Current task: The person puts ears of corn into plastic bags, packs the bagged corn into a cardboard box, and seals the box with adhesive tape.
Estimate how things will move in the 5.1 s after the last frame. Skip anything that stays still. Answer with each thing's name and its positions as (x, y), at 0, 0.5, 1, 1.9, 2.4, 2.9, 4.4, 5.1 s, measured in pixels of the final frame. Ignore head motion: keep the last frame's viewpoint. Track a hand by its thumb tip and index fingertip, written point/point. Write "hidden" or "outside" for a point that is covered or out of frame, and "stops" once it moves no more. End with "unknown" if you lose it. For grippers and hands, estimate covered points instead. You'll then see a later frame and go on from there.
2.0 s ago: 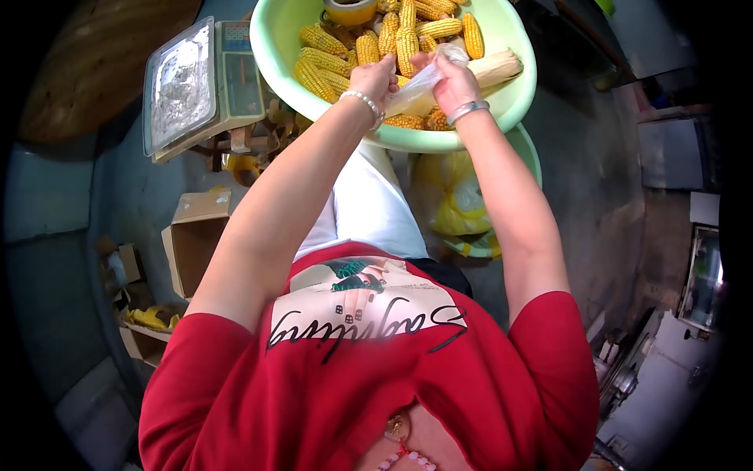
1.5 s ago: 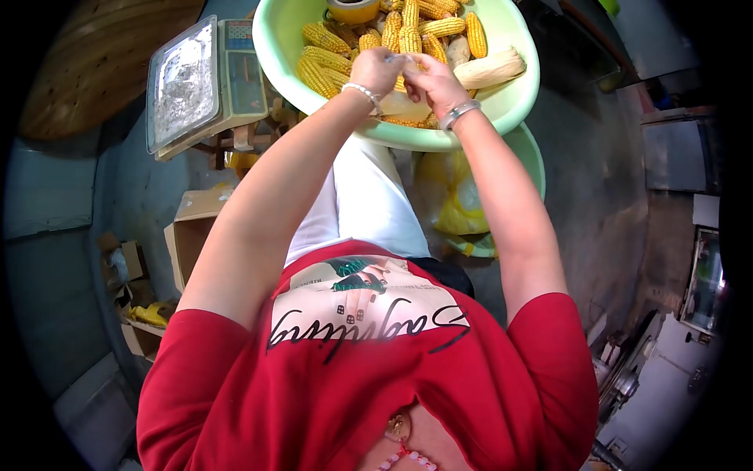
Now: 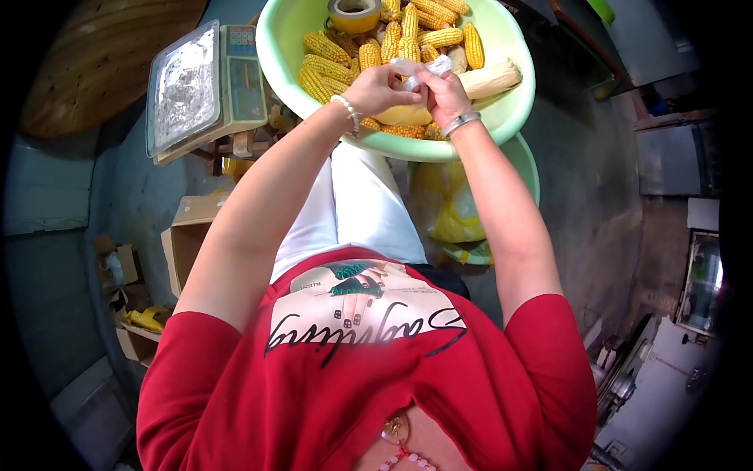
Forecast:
clear plastic bag with an ear of corn: (406, 108) (396, 105) (398, 106) (392, 117) (399, 119) (410, 106) (199, 233) (156, 278)
left hand: (416, 100)/(407, 82) (391, 80)/(396, 82) (404, 75)/(406, 82) (385, 96)/(382, 95) (404, 96)/(405, 89) (397, 81)/(398, 82) (208, 244)/(185, 216) (139, 261)/(155, 270)
right hand: (419, 67)/(415, 68) (413, 75)/(413, 73) (416, 76)/(422, 74) (393, 99)/(394, 94) (401, 88)/(399, 87) (417, 82)/(415, 77) (198, 225)/(192, 226) (230, 192)/(223, 192)

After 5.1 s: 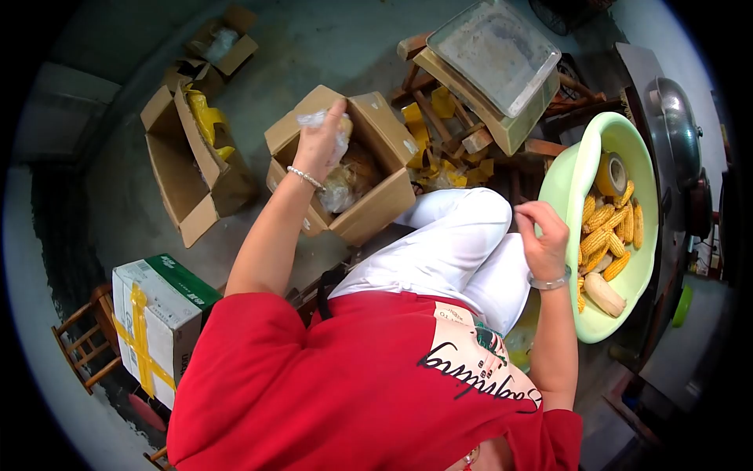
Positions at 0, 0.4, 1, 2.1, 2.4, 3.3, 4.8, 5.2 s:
clear plastic bag with an ear of corn: (331, 135) (344, 169) (353, 174) (337, 191) (348, 192) (351, 180) hidden hidden
left hand: (338, 100)/(339, 128) (330, 132)/(335, 141) (358, 185)/(354, 188) (330, 173)/(328, 177) (344, 205)/(341, 200) (354, 190)/(351, 188) (350, 195)/(343, 190) (384, 176)/(379, 170)
right hand: (523, 217)/(523, 212) (559, 234)/(561, 216) (559, 229)/(557, 219) (555, 230)/(551, 220) (556, 230)/(550, 220) (553, 230)/(548, 221) (538, 356)/(538, 351) (515, 338)/(519, 339)

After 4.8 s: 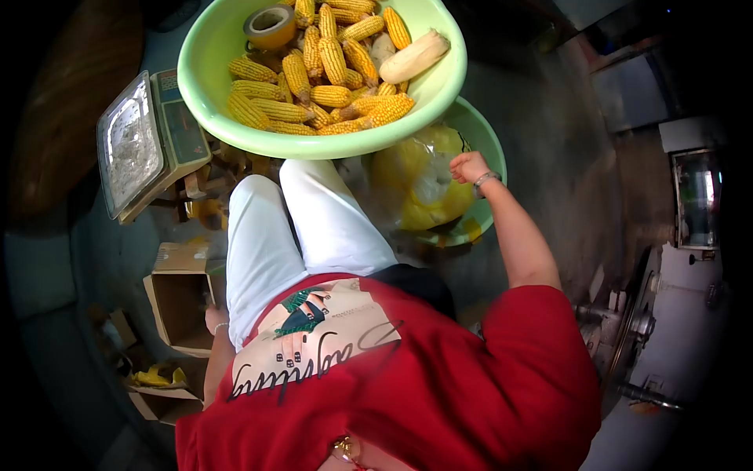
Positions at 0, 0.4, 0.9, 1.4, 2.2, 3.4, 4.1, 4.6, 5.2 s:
thin clear plastic bag: hidden hidden (447, 179) (436, 151) (322, 175) (292, 162) (317, 173) (329, 120) (344, 75)
left hand: (221, 306)/(217, 309) (205, 280)/(203, 279) (191, 258)/(191, 255) (319, 212)/(321, 177) (279, 176)/(280, 197) (238, 155)/(243, 148) (274, 177)/(268, 180) (245, 131)/(247, 132) (276, 72)/(284, 76)
right hand: (455, 169)/(450, 167) (429, 185)/(434, 179) (464, 177)/(459, 176) (479, 128)/(476, 135) (463, 63)/(462, 56) (341, 158)/(340, 144) (363, 128)/(361, 135) (396, 91)/(399, 91) (407, 57)/(411, 56)

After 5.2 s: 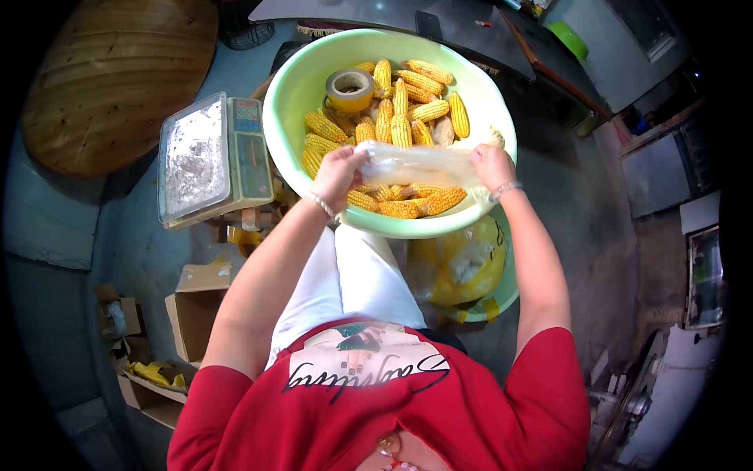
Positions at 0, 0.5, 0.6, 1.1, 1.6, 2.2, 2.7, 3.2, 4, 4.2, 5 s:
thin clear plastic bag: (418, 166) (341, 114) (338, 120) (340, 123) (345, 149) (403, 171) (374, 170) (367, 162) (376, 163) (379, 164) (398, 160)
yellow ear of corn: (313, 164) (313, 164) (313, 164) (317, 173) (381, 162) (512, 148) (378, 154) (367, 160) (379, 162) (378, 163) (396, 162)
left hand: (364, 151)/(368, 155) (282, 108)/(293, 113) (286, 111)/(296, 116) (294, 114)/(302, 120) (320, 120)/(314, 123) (379, 146)/(378, 155) (349, 144)/(343, 147) (348, 146)/(339, 145) (350, 133)/(342, 131) (350, 135)/(343, 132) (386, 165)/(381, 164)
right hand: (471, 157)/(473, 155) (400, 147)/(402, 150) (367, 165)/(370, 161) (315, 175)/(322, 165) (372, 204)/(366, 189) (526, 154)/(512, 112) (378, 171)/(364, 143) (377, 160)/(370, 149) (411, 175)/(427, 146) (421, 178)/(423, 174) (411, 160)/(411, 144)

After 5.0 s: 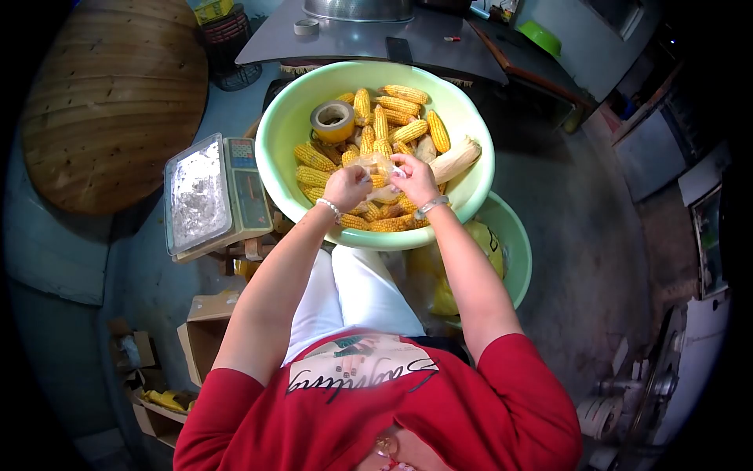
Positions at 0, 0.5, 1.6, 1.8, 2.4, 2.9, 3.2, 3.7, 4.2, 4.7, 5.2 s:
thin clear plastic bag: (379, 179) (373, 180) (191, 164) (192, 180) (197, 194) (198, 193) (198, 193) (198, 193) (198, 193) (198, 193) (198, 186)
yellow ear of corn: (376, 181) (368, 190) (194, 179) (196, 188) (197, 187) (200, 182) stops
left hand: (368, 185)/(363, 185) (373, 145)/(375, 143) (162, 107)/(166, 105) (163, 138)/(165, 135) (195, 223)/(194, 219) (179, 222)/(173, 220) (207, 251)/(206, 250) (274, 290)/(274, 287) (283, 289)/(282, 291) (215, 245)/(199, 237) (205, 199)/(184, 173)
right hand: (390, 177)/(388, 163) (390, 157)/(374, 140) (402, 209)/(400, 207) (402, 209)/(401, 207) (402, 210)/(400, 208) (402, 209)/(402, 209) (403, 209)/(402, 209) (406, 210)/(407, 212) (403, 213)/(403, 209) (408, 211)/(399, 197) (403, 209)/(399, 202)

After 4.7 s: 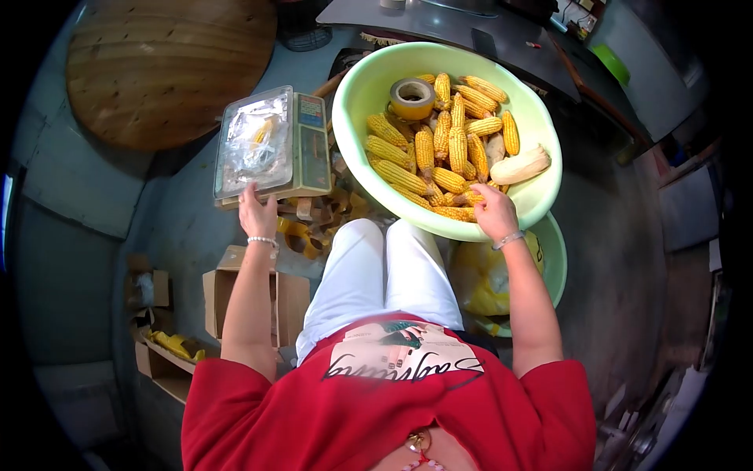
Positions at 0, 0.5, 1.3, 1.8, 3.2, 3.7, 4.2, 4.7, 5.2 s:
thin clear plastic bag: (259, 141) (262, 134) (362, 86) (468, 198) (456, 190) (453, 196) (448, 196) (450, 191) (465, 204)
yellow ear of corn: (264, 131) (264, 131) (368, 103) (474, 206) (454, 200) (448, 202) (451, 200) (448, 195) (463, 212)
left hand: (272, 197)/(256, 185) (268, 148)/(251, 118) (352, 45)/(361, 28) (471, 189)/(476, 183) (470, 172)/(480, 137) (454, 172)/(459, 170) (450, 176)/(449, 175) (460, 170)/(460, 165) (455, 203)/(451, 199)
right hand: (480, 204)/(474, 188) (476, 202)/(472, 193) (478, 199)/(477, 193) (474, 207)/(479, 172) (480, 171)/(469, 175) (466, 184)/(461, 180) (465, 176)/(460, 170) (463, 177)/(458, 174) (459, 183)/(461, 182)

